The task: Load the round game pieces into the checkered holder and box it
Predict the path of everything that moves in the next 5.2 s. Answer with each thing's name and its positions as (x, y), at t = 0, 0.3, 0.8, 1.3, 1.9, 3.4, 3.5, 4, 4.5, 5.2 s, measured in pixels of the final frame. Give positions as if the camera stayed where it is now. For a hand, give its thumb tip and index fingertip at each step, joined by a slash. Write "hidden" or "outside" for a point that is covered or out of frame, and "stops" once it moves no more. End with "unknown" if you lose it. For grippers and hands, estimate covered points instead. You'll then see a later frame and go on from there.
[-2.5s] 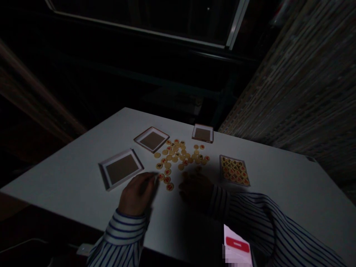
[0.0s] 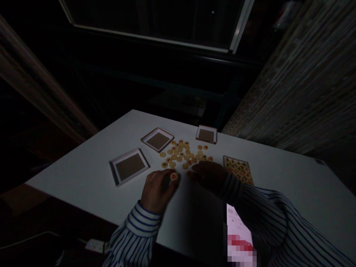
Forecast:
round wooden game piece with red character: (174, 177) (184, 177) (201, 178) (212, 177) hidden (235, 152) (235, 152) hidden hidden hidden
left hand: (176, 182)/(173, 172) (186, 181)/(184, 173) (203, 181)/(202, 175) (215, 177)/(216, 173) (226, 171)/(227, 166) (236, 156)/(236, 148) (236, 156)/(236, 148) (237, 156)/(237, 148) (235, 153)/(235, 149) (235, 151)/(236, 152)
right hand: (193, 174)/(194, 172) (205, 174)/(202, 169) (219, 177)/(215, 173) (230, 174)/(226, 176) (239, 164)/(238, 169) (245, 151)/(243, 152) (245, 151)/(243, 152) (242, 152)/(240, 152) (242, 152)/(241, 151) (240, 156)/(236, 152)

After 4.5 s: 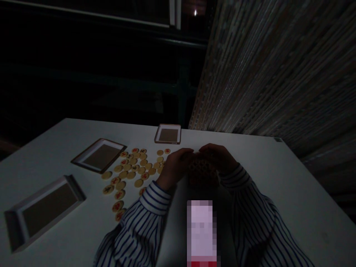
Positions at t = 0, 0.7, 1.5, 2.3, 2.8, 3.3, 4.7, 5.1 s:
right hand: (201, 155)/(200, 153) (198, 160)/(195, 155) (201, 160)/(198, 155) (209, 161)/(205, 157) (209, 167)/(205, 161) (209, 168)/(205, 163) (207, 166)/(206, 164) (207, 166)/(207, 166)

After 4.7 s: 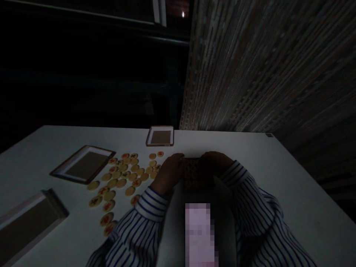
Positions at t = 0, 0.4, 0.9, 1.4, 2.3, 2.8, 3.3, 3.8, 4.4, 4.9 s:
right hand: (202, 166)/(201, 165) (202, 166)/(202, 166) (202, 168)/(204, 167) (203, 165)/(203, 167) (202, 167)/(203, 167) (203, 166)/(204, 167) (203, 166)/(204, 168) (211, 158)/(208, 157) stops

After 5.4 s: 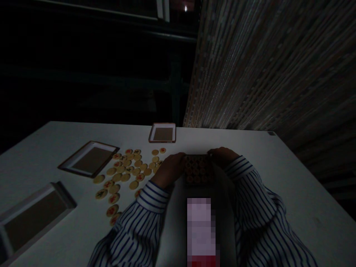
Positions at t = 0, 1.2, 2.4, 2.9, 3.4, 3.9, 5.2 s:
round wooden game piece with red character: (112, 211) (112, 211) (112, 211) (112, 211) (112, 211) (111, 215) (102, 216)
left hand: (185, 159)/(188, 157) (171, 159)/(173, 151) (91, 212)/(100, 201) (99, 223)/(104, 210) (104, 225)/(110, 210) (108, 223)/(111, 209) (101, 225)/(106, 210)
right hand: (212, 158)/(209, 155) (211, 155)/(207, 151) (166, 182)/(165, 179) (149, 199)/(152, 195) (135, 208)/(137, 204) (123, 218)/(123, 213) (120, 216)/(111, 210)

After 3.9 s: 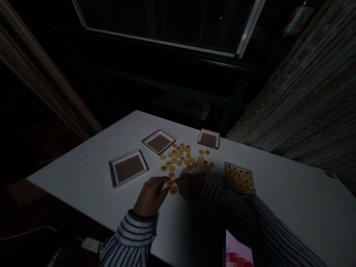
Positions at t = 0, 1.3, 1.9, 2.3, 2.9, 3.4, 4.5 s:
round wooden game piece with red character: (170, 183) (170, 180) (178, 180) (186, 180) (203, 177) (213, 174) (229, 162)
left hand: (169, 187)/(170, 179) (171, 185)/(172, 178) (178, 187)/(178, 176) (186, 186)/(186, 175) (204, 183)/(204, 173) (214, 178)/(214, 169) (232, 165)/(229, 158)
right hand: (180, 188)/(177, 186) (181, 185)/(174, 179) (188, 187)/(178, 177) (198, 185)/(188, 176) (219, 176)/(211, 173) (228, 173)/(222, 174) (247, 164)/(243, 164)

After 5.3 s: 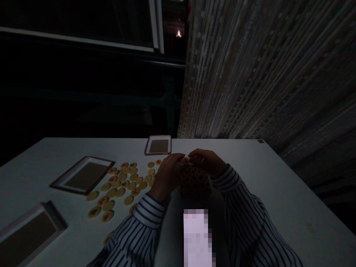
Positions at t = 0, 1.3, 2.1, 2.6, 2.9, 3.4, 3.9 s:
left hand: (186, 164)/(185, 156) (187, 163)/(185, 158) (188, 161)/(186, 159) (188, 163)/(186, 160) (181, 164)/(181, 160) (179, 170)/(182, 166) (180, 171)/(183, 168)
right hand: (191, 160)/(189, 158) (192, 162)/(189, 160) (189, 166)/(187, 160) (189, 166)/(187, 161) (193, 168)/(191, 164) (193, 174)/(193, 173) (193, 175)/(195, 173)

